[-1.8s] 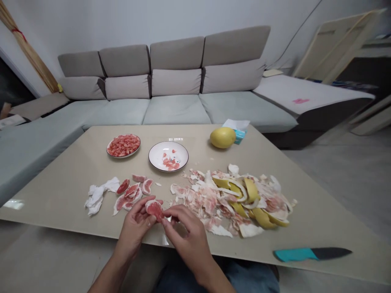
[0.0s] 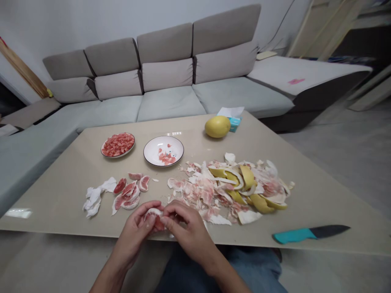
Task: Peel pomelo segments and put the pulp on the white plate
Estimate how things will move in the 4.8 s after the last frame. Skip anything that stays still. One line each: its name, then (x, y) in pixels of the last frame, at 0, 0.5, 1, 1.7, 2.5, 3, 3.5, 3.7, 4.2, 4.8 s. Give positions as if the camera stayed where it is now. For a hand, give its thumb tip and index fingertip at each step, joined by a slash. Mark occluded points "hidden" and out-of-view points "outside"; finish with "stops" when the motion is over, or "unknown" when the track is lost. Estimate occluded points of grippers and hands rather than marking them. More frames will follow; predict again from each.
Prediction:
pink pomelo segment: (156, 219) (162, 244) (153, 216) (155, 216) (160, 217) (159, 216) (160, 223) (160, 219) (159, 215) (153, 220)
left hand: (156, 216)/(159, 205) (163, 235)/(166, 229) (152, 211)/(153, 204) (153, 206)/(158, 202) (161, 210)/(162, 207) (167, 219)/(166, 204) (162, 216)/(166, 209) (161, 217)/(164, 207) (164, 218)/(165, 206) (150, 210)/(155, 207)
right hand: (163, 215)/(163, 222) (178, 199)/(177, 205) (181, 203)/(170, 202) (169, 209)/(161, 209) (168, 215)/(165, 216) (162, 215)/(162, 219) (163, 219)/(165, 222) (162, 218)/(161, 219) (166, 215)/(162, 218) (161, 220)/(160, 224)

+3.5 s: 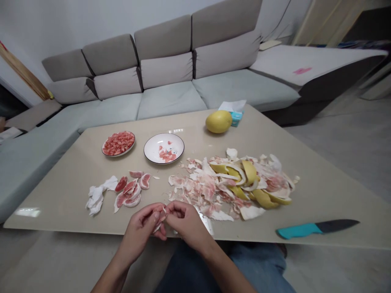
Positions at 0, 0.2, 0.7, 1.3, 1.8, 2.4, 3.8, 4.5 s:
pink pomelo segment: (161, 220) (160, 216) (159, 212) (153, 218) (153, 216) (156, 220) (145, 196) (151, 209)
left hand: (162, 213)/(167, 206) (161, 214)/(164, 204) (164, 215)/(166, 203) (150, 207)/(156, 204) (150, 206)/(155, 199) (156, 213)/(158, 205) (145, 198)/(145, 188) (147, 205)/(149, 198)
right hand: (164, 216)/(165, 219) (162, 215)/(161, 216) (166, 212)/(162, 215) (161, 217)/(160, 221) (157, 222)/(155, 210) (165, 209)/(161, 211) (148, 198)/(149, 197) (156, 205)/(161, 216)

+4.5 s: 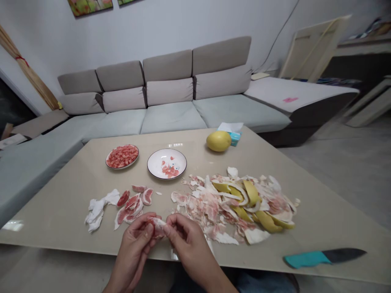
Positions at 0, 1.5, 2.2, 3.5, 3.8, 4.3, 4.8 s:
pink pomelo segment: (157, 227) (159, 219) (165, 220) (164, 215) (164, 220) (164, 221) (167, 225)
left hand: (154, 223)/(155, 215) (162, 217)/(153, 206) (164, 215)/(163, 206) (162, 211)/(162, 207) (162, 215)/(160, 209) (161, 216)/(158, 209) (162, 215)/(166, 212)
right hand: (163, 223)/(167, 235) (168, 220)/(168, 230) (174, 215)/(174, 220) (178, 209)/(178, 211) (172, 214)/(172, 218) (174, 215)/(172, 222) (173, 214)/(174, 223)

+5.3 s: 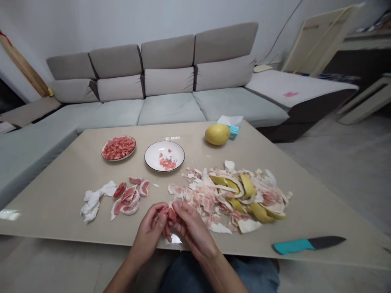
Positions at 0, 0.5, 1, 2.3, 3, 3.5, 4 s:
pink pomelo segment: (169, 216) (147, 208) (156, 216) (161, 222) (150, 225) (157, 223) (153, 212)
left hand: (167, 214)/(170, 208) (146, 201)/(151, 198) (168, 216)/(164, 212) (159, 217)/(165, 209) (162, 224)/(160, 224) (158, 220)/(161, 223) (158, 198)/(164, 203)
right hand: (174, 203)/(173, 213) (182, 199)/(181, 206) (168, 208)/(172, 212) (172, 211)/(172, 215) (163, 222)/(163, 226) (167, 218)/(166, 217) (179, 200)/(176, 204)

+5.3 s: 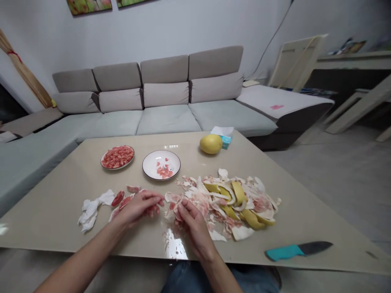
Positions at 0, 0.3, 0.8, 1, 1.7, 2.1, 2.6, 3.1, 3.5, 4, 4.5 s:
pink pomelo segment: (153, 209) (153, 168) (164, 215) (165, 212) (170, 219) (155, 224) (144, 220) (146, 222) (153, 212) (159, 208) (152, 222)
left hand: (164, 196)/(165, 199) (162, 160)/(161, 161) (171, 204)/(174, 210) (168, 213)/(170, 211) (163, 221)/(169, 219) (164, 220)/(169, 224) (161, 217)/(160, 221) (162, 220)/(161, 224) (163, 203)/(168, 211) (171, 202)/(171, 210) (157, 219)/(156, 215)
right hand: (178, 204)/(178, 209) (176, 203)/(176, 209) (174, 204)/(174, 204) (167, 212)/(167, 211) (162, 218)/(165, 215) (168, 214)/(164, 217) (171, 214)/(164, 212) (166, 220)/(167, 229) (179, 203)/(174, 205) (183, 199)/(178, 201) (166, 159)/(165, 164)

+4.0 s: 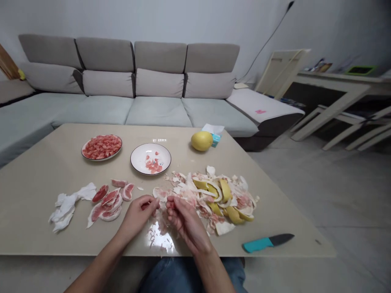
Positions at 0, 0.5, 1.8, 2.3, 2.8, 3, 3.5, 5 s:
pink pomelo segment: (147, 207) (138, 221) (151, 232) (150, 232) (150, 228) (151, 227) (136, 216) (149, 234)
left hand: (161, 200)/(160, 208) (145, 219)/(143, 214) (157, 237)/(156, 229) (152, 233)/(151, 224) (152, 230)/(150, 219) (153, 227)/(151, 220) (141, 217)/(140, 211) (153, 236)/(147, 232)
right hand: (175, 198)/(169, 199) (158, 154)/(155, 159) (160, 236)/(157, 235) (163, 231)/(159, 231) (166, 227)/(161, 224) (167, 224)/(161, 221) (159, 176)/(158, 174) (163, 224)/(158, 225)

